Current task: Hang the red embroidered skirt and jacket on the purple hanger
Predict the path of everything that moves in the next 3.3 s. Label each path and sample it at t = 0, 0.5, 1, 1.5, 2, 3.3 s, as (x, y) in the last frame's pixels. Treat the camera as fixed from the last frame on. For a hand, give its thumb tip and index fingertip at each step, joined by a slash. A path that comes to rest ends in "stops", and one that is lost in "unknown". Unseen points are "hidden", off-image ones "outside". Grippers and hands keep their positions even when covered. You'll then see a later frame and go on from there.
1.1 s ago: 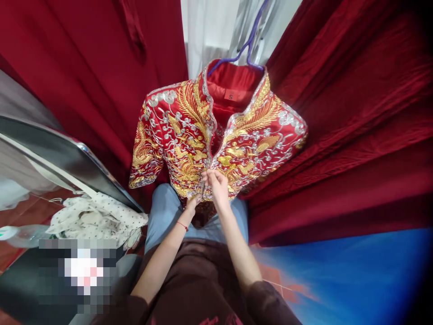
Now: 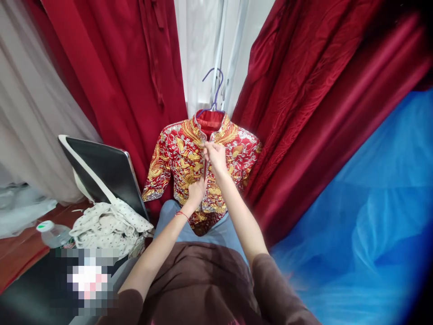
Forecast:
left hand: (208, 179)/(204, 181) (198, 161)/(198, 163) (203, 138)/(204, 137) (194, 125)/(186, 105) (185, 123)/(180, 129) (173, 146)/(162, 144)
right hand: (204, 138)/(202, 148) (202, 139)/(201, 149) (204, 139)/(204, 151) (242, 126)/(243, 131) (239, 141)/(248, 141) (268, 182)/(267, 179)

